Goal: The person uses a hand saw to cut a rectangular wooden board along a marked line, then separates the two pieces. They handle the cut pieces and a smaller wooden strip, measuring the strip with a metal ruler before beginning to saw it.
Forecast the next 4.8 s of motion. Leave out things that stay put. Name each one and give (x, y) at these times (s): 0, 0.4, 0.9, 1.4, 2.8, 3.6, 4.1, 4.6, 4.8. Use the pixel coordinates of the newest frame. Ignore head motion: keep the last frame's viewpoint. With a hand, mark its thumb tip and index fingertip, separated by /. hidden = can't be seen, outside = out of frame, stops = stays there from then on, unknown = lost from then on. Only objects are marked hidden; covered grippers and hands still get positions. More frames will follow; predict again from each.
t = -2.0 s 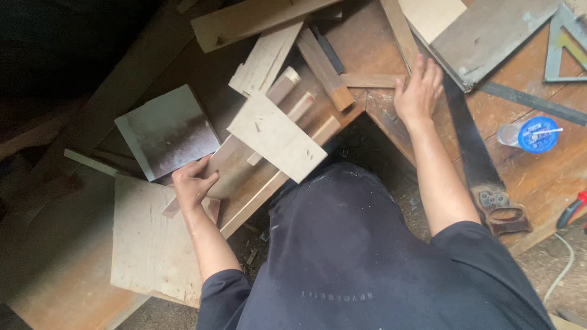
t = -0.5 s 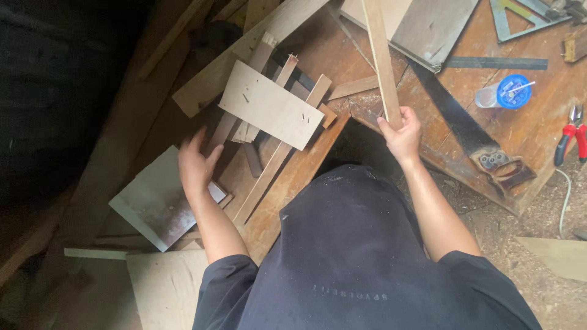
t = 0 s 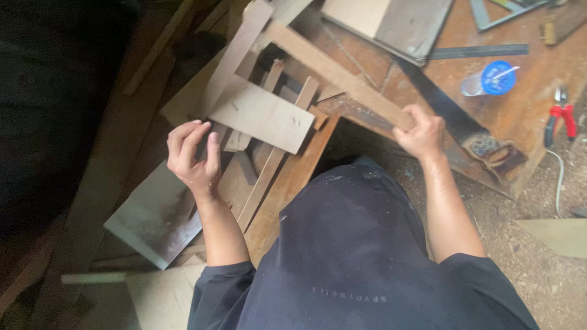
long wooden strip with a short piece joined on: (316, 60) (313, 104) (351, 131) (374, 161) (414, 208) (416, 208) (426, 206) (419, 213) (418, 214)
left hand: (214, 131)/(206, 125) (258, 129)/(225, 98) (296, 156)/(290, 126) (319, 200)/(317, 166) (341, 216)/(351, 194) (348, 213)/(349, 191) (354, 201)/(342, 199) stops
right hand: (399, 123)/(405, 111) (412, 141)/(417, 131) (443, 159)/(445, 148) (471, 164)/(471, 151) (384, 205)/(382, 202) (386, 207)/(381, 198) (383, 209)/(385, 203) stops

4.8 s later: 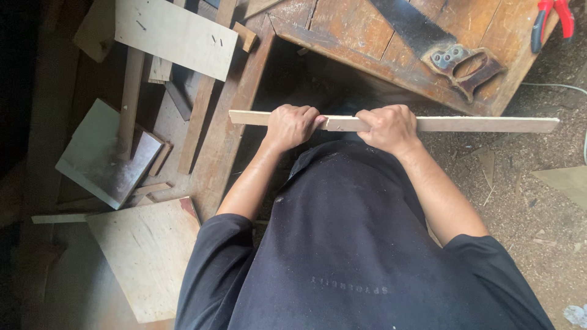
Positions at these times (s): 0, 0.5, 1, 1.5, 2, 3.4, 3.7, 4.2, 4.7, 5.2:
long wooden strip with a short piece joined on: (394, 124) (397, 111) (379, 115) (340, 92) (326, 102) (307, 81) (313, 71) (306, 69) (305, 63) (295, 56)
hand saw with wooden handle: (425, 39) (425, 39) (425, 39) (425, 39) (448, 43) (417, 97) (402, 72) (421, 24) (394, 29) (394, 29)
left hand: (324, 115)/(311, 119) (318, 119)/(309, 119) (308, 125)/(297, 116) (287, 106)/(271, 109) (278, 121)/(264, 124) (262, 93)/(249, 94) (264, 86)/(257, 87) (267, 79)/(263, 78) (272, 68)/(267, 61) (295, 76)/(286, 61)
right hand: (358, 126)/(359, 120) (353, 125)/(353, 109) (355, 130)/(357, 94) (495, 93)/(481, 79) (497, 112)/(481, 91) (443, 150)/(458, 137) (427, 127)/(433, 124) (476, 65)/(476, 62) (490, 42)/(478, 24) outside

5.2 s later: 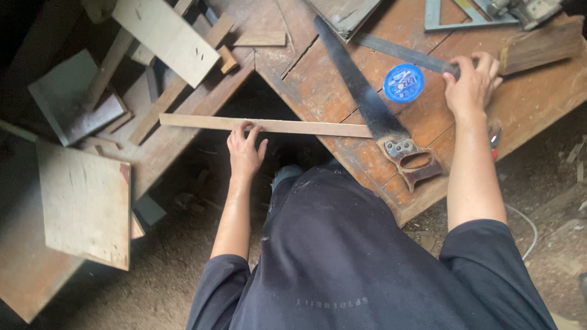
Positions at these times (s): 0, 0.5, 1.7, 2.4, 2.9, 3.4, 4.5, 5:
long wooden strip with a short piece joined on: (271, 126) (263, 127) (238, 131) (232, 130) (233, 132) (250, 137) stops
metal ruler: (406, 55) (404, 56) (315, 133) (326, 128) (320, 135) (310, 136) (296, 140) (297, 139)
left hand: (266, 141)/(261, 127) (267, 141)/(260, 125) (261, 137)/(267, 124) (273, 142)/(285, 131) (274, 139)/(271, 134) (300, 144)/(310, 134) (313, 146)/(314, 136) (316, 144)/(316, 135)
right hand: (445, 78)/(454, 64) (441, 83)/(448, 71) (343, 158)/(362, 152) (355, 159)/(371, 152) (356, 148)/(370, 142) (349, 149)/(357, 132) (349, 152)/(355, 143) (347, 153)/(354, 142)

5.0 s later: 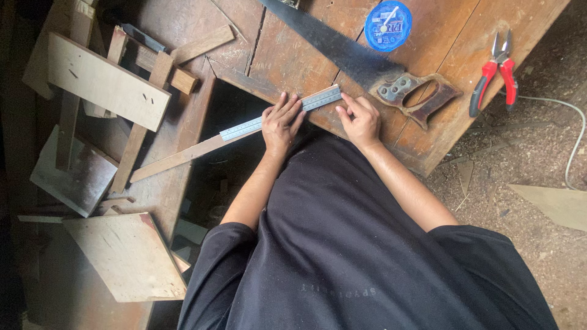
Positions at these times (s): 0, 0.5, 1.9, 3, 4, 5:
hand saw with wooden handle: (371, 70) (371, 70) (371, 70) (371, 70) (370, 65) (352, 72)
metal ruler: (281, 114) (282, 115) (274, 116) (268, 111) (275, 125) (275, 125)
left hand: (303, 112)/(299, 103) (302, 111)/(298, 101) (299, 110)/(294, 101) (232, 132)/(221, 125) (210, 129)/(205, 123) (205, 129)/(204, 126)
right hand: (339, 109)/(342, 95) (338, 108)/(341, 94) (336, 111)/(338, 89) (324, 114)/(326, 90) (370, 113)/(388, 94) (373, 126)/(385, 120)

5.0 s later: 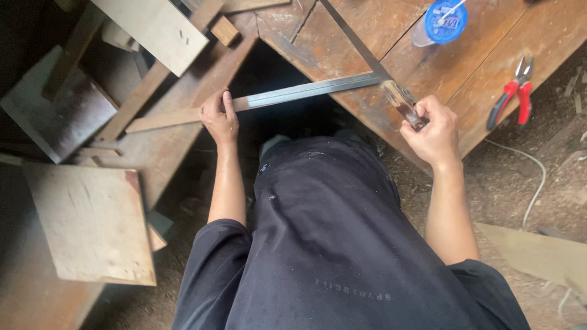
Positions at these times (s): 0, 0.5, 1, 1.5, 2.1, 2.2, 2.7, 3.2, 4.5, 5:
long wooden strip with a short piece joined on: (255, 101) (267, 111) (269, 114) (271, 114) (269, 131) (268, 133) (258, 126) (260, 124) (272, 127) (271, 129)
hand saw with wooden handle: (381, 75) (355, 105) (316, 171) (311, 197) (304, 205) (303, 203) (289, 196) (272, 193) stops
left hand: (228, 93)/(226, 91) (255, 123)/(247, 105) (260, 123)/(253, 106) (263, 126)/(254, 107) (263, 141)/(256, 122) (262, 142)/(255, 124) (253, 136)/(245, 119) (245, 121)/(243, 121) (260, 114)/(255, 122) (259, 114)/(254, 123)
right hand: (407, 123)/(424, 118) (341, 177)/(362, 175) (323, 250)/(331, 246) (331, 274)/(339, 273) (332, 291)/(340, 283) (326, 289)/(335, 284) (311, 280)/(317, 275) (288, 277)/(291, 270) (274, 269)/(280, 263) (263, 274)/(283, 243)

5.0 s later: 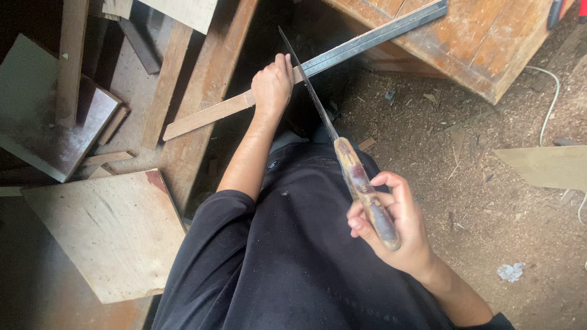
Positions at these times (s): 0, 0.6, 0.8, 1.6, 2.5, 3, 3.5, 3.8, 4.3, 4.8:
hand saw with wooden handle: (334, 135) (331, 134) (333, 133) (338, 128) (326, 119) (323, 111) (321, 111) (319, 112) (319, 112) (321, 97)
right hand: (351, 218)/(368, 180) (346, 209)/(355, 212) (347, 205)/(354, 210) (361, 198)/(364, 205) (345, 185)/(353, 191) (341, 177)/(348, 183) (338, 175)/(344, 179) (335, 178)/(342, 181) (334, 175)/(343, 179) (336, 153)/(342, 158)

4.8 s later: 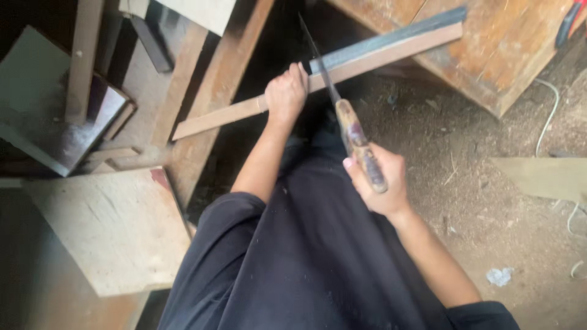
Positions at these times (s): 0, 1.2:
long wooden strip with a short piece joined on: (318, 81) (316, 69)
right hand: (350, 157)/(355, 162) (352, 166)/(359, 175)

